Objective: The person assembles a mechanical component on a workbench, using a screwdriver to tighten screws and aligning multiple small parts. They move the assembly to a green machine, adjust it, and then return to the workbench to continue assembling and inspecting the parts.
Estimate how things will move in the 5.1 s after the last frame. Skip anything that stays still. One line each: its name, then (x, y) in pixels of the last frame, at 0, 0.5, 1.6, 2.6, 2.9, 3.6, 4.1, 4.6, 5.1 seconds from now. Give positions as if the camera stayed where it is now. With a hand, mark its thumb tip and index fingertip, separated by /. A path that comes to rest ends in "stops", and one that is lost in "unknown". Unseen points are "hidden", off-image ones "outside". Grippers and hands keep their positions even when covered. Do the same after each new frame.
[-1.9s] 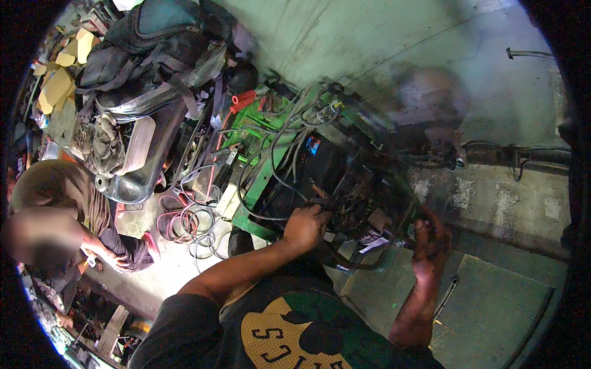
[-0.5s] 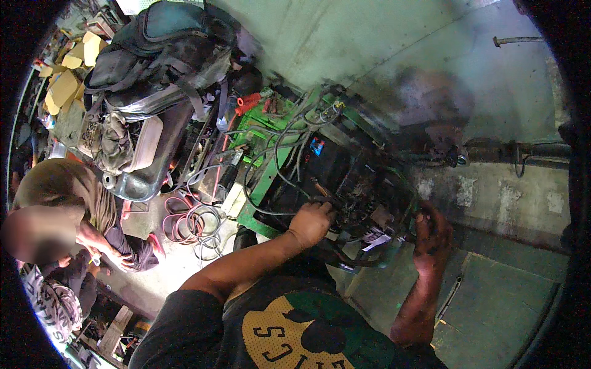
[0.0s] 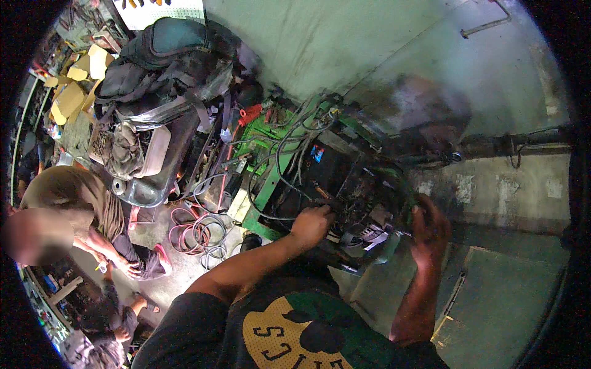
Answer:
metal alternator: (360, 210) (360, 210) hidden hidden (370, 235) (376, 231) (376, 230) (359, 226) (381, 244)
cylindrical metal rod: hidden hidden hidden hidden hidden (313, 186) (392, 60) (396, 31) (435, 46)
black cable with clamp: (317, 203) (302, 193) (302, 193) (302, 193) hidden hidden hidden hidden hidden
left hand: (325, 226)/(332, 216) (250, 233)/(258, 218) (390, 249)/(381, 240) (399, 201)/(406, 196) (410, 217)/(409, 188) (308, 199)/(307, 187) (389, 73)/(363, 68) (388, 41)/(362, 45) (411, 68)/(379, 11)
right hand: (416, 208)/(422, 198) (414, 207)/(419, 191) (336, 139)/(347, 151) (344, 235)/(353, 229) (376, 221)/(384, 218) (382, 204)/(380, 196) (386, 209)/(380, 203) (367, 192)/(372, 188) (376, 222)/(366, 212)

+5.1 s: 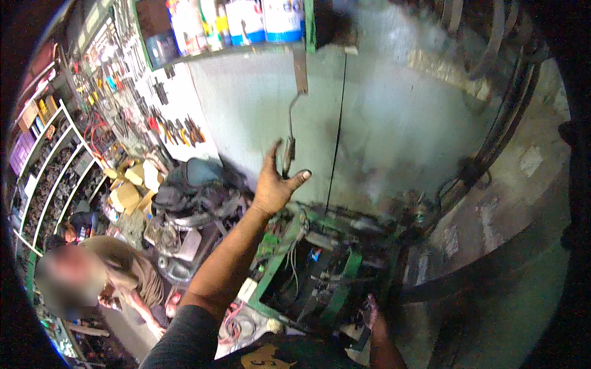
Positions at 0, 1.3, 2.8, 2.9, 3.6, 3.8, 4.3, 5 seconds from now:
metal alternator: (358, 312) (378, 340) hidden hidden hidden hidden hidden hidden
left hand: (305, 171)/(279, 144) outside outside outside (91, 339)/(91, 337) (77, 320)/(80, 320) (77, 320)/(81, 323) (48, 309)/(49, 314)
right hand: (369, 299)/(363, 293) (390, 336)/(425, 296) (157, 342)/(159, 335) (154, 343)/(157, 337) (144, 328)/(150, 337) (119, 319)/(128, 322) (93, 292)/(86, 283) unknown

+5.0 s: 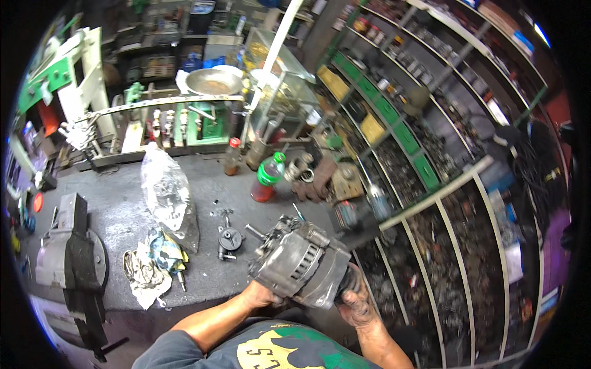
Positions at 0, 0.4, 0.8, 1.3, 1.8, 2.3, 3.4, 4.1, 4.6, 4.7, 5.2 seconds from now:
metal alternator: (300, 264) (289, 224) (283, 239) stops
left hand: (287, 304)/(285, 256) (289, 265)/(262, 224) (277, 270)/(259, 242) (261, 292)/(218, 267) (246, 301)/(221, 289) (204, 336)/(188, 331) outside unknown
right hand: (347, 295)/(341, 261) (321, 243)/(307, 208) (297, 267)/(285, 225) (322, 267)/(316, 251) (295, 239)/(302, 221) (309, 279)/(309, 271) outside unknown

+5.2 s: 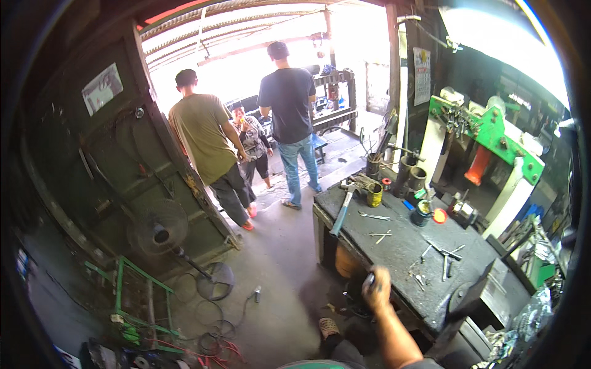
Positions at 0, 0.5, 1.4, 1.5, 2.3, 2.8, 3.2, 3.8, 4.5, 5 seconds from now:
large blue-handled screwdriver: (371, 281) outside hidden hidden hidden hidden hidden hidden hidden hidden
left hand: (239, 361)/(232, 359) (285, 356)/(277, 348) unknown
right hand: (375, 282)/(378, 273) outside unknown

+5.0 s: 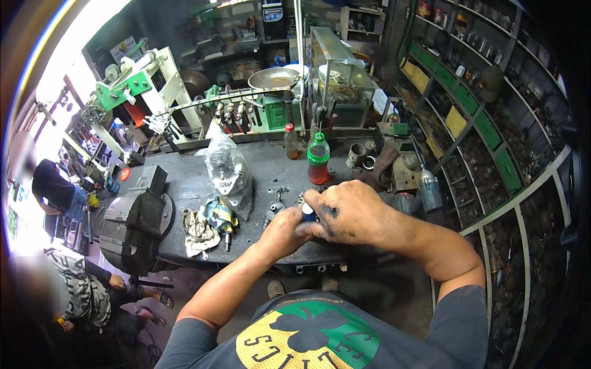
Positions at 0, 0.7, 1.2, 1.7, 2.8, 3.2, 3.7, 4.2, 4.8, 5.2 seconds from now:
metal alternator: hidden hidden (303, 221) hidden (328, 228) (333, 222) hidden hidden hidden hidden
large blue-handled screwdriver: (307, 215) (301, 220) (315, 219) (305, 223) (320, 207) (325, 206) (314, 220) (317, 214) (312, 218) (316, 225)
left hand: (317, 233)/(316, 215) (313, 235)/(312, 212) (317, 230)/(316, 209) (321, 230)/(320, 207) (328, 219)/(327, 196) (329, 215)/(326, 193) (335, 219)/(334, 197) (329, 227)/(326, 205) (315, 233)/(314, 212) (315, 232)/(318, 211)
right hand: (314, 227)/(316, 205) (311, 232)/(306, 211) (312, 227)/(309, 204) (312, 230)/(304, 204) (323, 215)/(311, 198) (324, 214)/(314, 195) (317, 224)/(303, 200) (316, 230)/(314, 205) (308, 224)/(311, 202) (307, 232)/(299, 215)

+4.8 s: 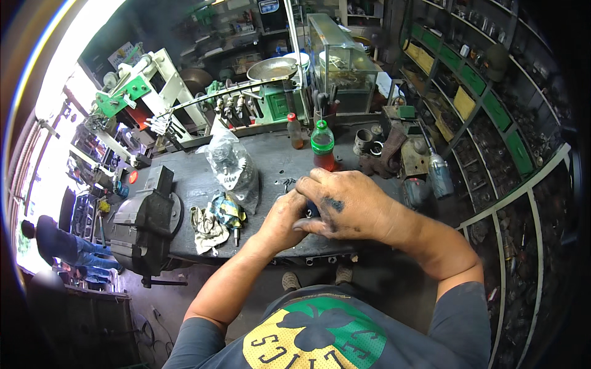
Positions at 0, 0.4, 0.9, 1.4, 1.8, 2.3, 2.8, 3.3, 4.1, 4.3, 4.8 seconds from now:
large blue-handled screwdriver: (311, 211) (315, 218) (325, 219) (393, 218) (396, 237) (381, 204) (372, 196) (362, 187) (365, 201) (345, 206) (349, 200)
small black alternator part: hidden hidden hidden (271, 198) (292, 173) (271, 182) hidden hidden hidden hidden hidden
left hand: (319, 226)/(317, 204) (319, 224)/(321, 202) (325, 230)/(321, 215) (279, 195)/(271, 186) (292, 179)/(292, 174) (284, 189)/(275, 178) (309, 215)/(295, 193) (309, 218)/(297, 193) (314, 212)/(307, 190) (309, 208)/(305, 188) (311, 205)/(307, 186)
right hand: (307, 218)/(309, 195) (307, 226)/(297, 209) (327, 213)/(309, 208) (434, 207)/(408, 199) (428, 225)/(411, 213) (389, 192)/(375, 190) (377, 180)/(365, 183) (362, 175)/(356, 177) (360, 210)/(360, 215) (325, 212)/(317, 200) (333, 209)/(325, 193)

